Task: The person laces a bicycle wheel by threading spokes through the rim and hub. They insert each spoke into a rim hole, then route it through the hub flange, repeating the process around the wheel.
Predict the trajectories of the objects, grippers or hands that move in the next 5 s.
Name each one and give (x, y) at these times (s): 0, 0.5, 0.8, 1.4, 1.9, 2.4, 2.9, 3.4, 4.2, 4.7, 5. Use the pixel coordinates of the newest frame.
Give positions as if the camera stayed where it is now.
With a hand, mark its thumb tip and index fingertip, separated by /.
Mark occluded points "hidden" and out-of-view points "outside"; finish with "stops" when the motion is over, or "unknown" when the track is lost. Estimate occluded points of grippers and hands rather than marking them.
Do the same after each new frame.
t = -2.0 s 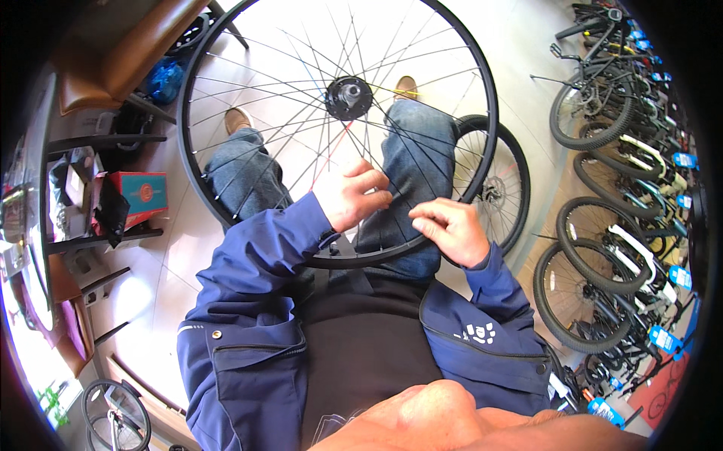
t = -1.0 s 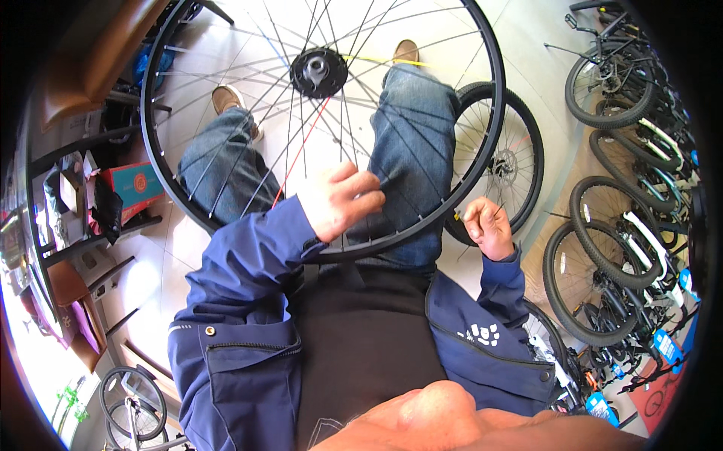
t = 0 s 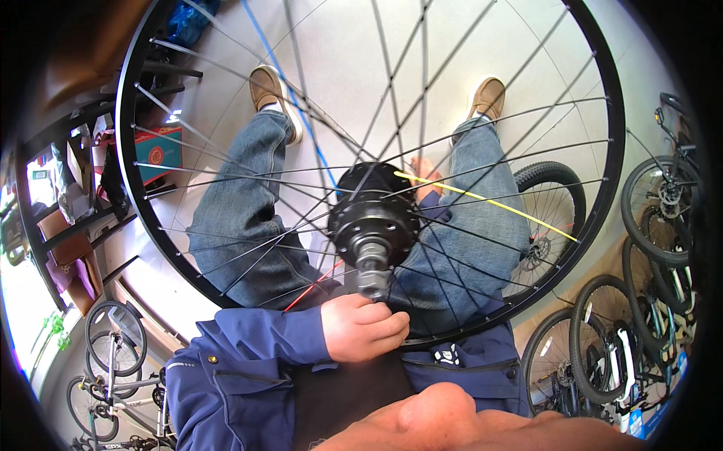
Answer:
black spoked bicycle wheel without tire: (373, 209) (363, 182) (377, 165) (385, 173) (383, 175) (382, 182) (381, 184) (381, 183) (381, 180) (379, 182) (380, 169)
thin black nipple insertion rod: hidden hidden hidden hidden hidden (432, 336) (428, 328) (422, 320) (421, 313) (420, 309) (425, 331)
small silver spoke nipple: hidden hidden hidden (416, 303) (415, 308) (412, 312) (409, 314) (411, 314) (409, 314) (411, 307) (421, 323)
left hand: (380, 337)/(404, 326) (376, 326)/(404, 314) (392, 315)/(407, 309) (406, 309)/(419, 303) (403, 307)/(412, 306) (398, 309)/(409, 311) stops
right hand: (424, 194)/(431, 195) (428, 208)/(431, 204) (484, 265)/(485, 256) (419, 307)/(425, 302) (447, 373)/(436, 346) (441, 334)/(448, 338) (443, 333)/(442, 327) (433, 330)/(439, 334) (431, 326)/(437, 328) (430, 322)/(435, 317) (424, 339)/(428, 333)

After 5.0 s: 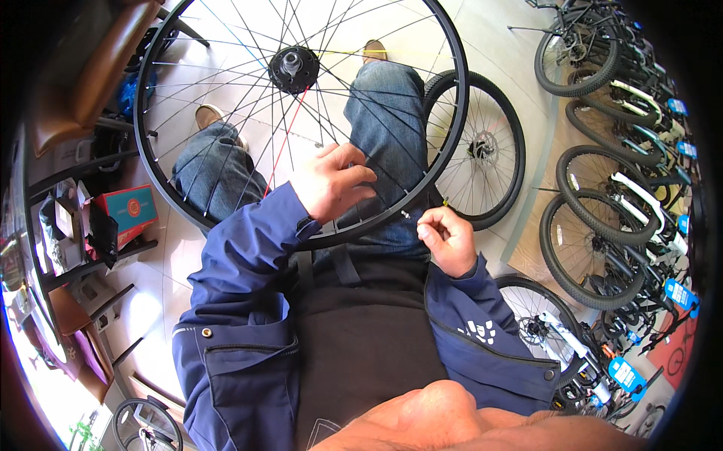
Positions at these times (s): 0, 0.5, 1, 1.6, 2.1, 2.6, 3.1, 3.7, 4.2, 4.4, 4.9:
black spoked bicycle wheel without tire: (294, 71) (293, 71) (292, 70) (292, 69) (288, 68) (287, 67) (288, 67) (291, 66) (291, 65) (291, 64) (268, 55)
thin black nipple insertion rod: (413, 220) (399, 226) (396, 222) (392, 215) (391, 215) (390, 216) (392, 215) hidden hidden hidden hidden
left hand: (366, 194)/(372, 177) (362, 190)/(365, 177) (362, 188)/(364, 176) (364, 196)/(360, 175) (358, 193)/(349, 176) (357, 192)/(348, 175) (359, 189)/(354, 169) (367, 202)/(383, 196) (365, 199)/(381, 194) (368, 200)/(379, 193) (378, 165)/(386, 158)
right hand: (417, 226)/(418, 222) (404, 232)/(407, 231) (400, 225)/(402, 226) (395, 225)/(399, 225) unknown

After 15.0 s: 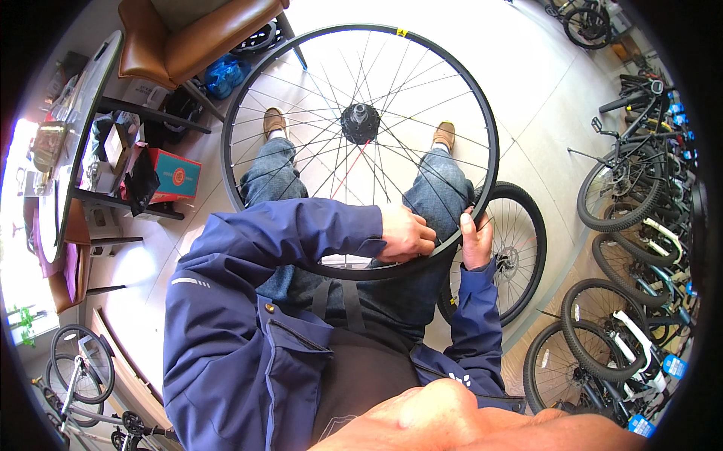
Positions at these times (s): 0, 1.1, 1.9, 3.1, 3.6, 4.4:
black spoked bicycle wheel without tire: (360, 125) (360, 124) (359, 125) (359, 124) (354, 133) (358, 146)
left hand: (411, 258)/(415, 250) (409, 256)/(415, 250) (412, 258)/(417, 249) (406, 233)/(414, 230) (339, 121)/(326, 125) (362, 121)/(340, 129)
right hand: (462, 215)/(465, 212) (463, 215)/(465, 212) (463, 216)/(464, 213) (462, 216)/(465, 212) (441, 245)/(449, 243) (396, 239)/(404, 228)

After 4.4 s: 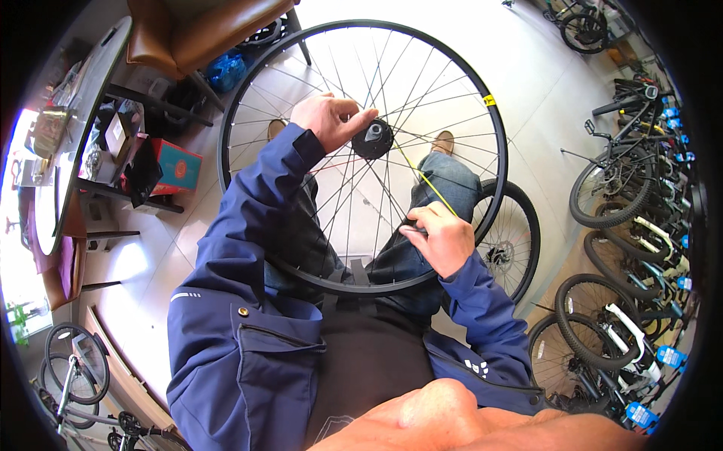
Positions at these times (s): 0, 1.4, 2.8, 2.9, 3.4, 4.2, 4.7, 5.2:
black spoked bicycle wheel without tire: (372, 139) (374, 136) (278, 100) (280, 97) (283, 91) (275, 109) (276, 111) (318, 121)
thin black nipple insertion rod: (416, 227) (418, 239) (486, 104) (472, 102) (463, 95) (436, 102) (527, 162) (413, 210)
small silver spoke nipple: hidden hidden hidden hidden (449, 90) hidden hidden (393, 213)
left hand: (377, 115)/(353, 122) (370, 98)/(358, 96) (366, 162)/(361, 157) (365, 153)/(360, 147) (362, 130)/(360, 125) (365, 151)/(361, 144) (352, 187)/(345, 179) (380, 226)/(381, 211)
right hand: (405, 228)/(413, 217) (414, 254)/(410, 253) (473, 111)/(476, 115) (461, 109)/(463, 113) (455, 99)/(459, 100) (430, 111)/(432, 111) (488, 146)/(492, 139) (397, 212)/(400, 204)

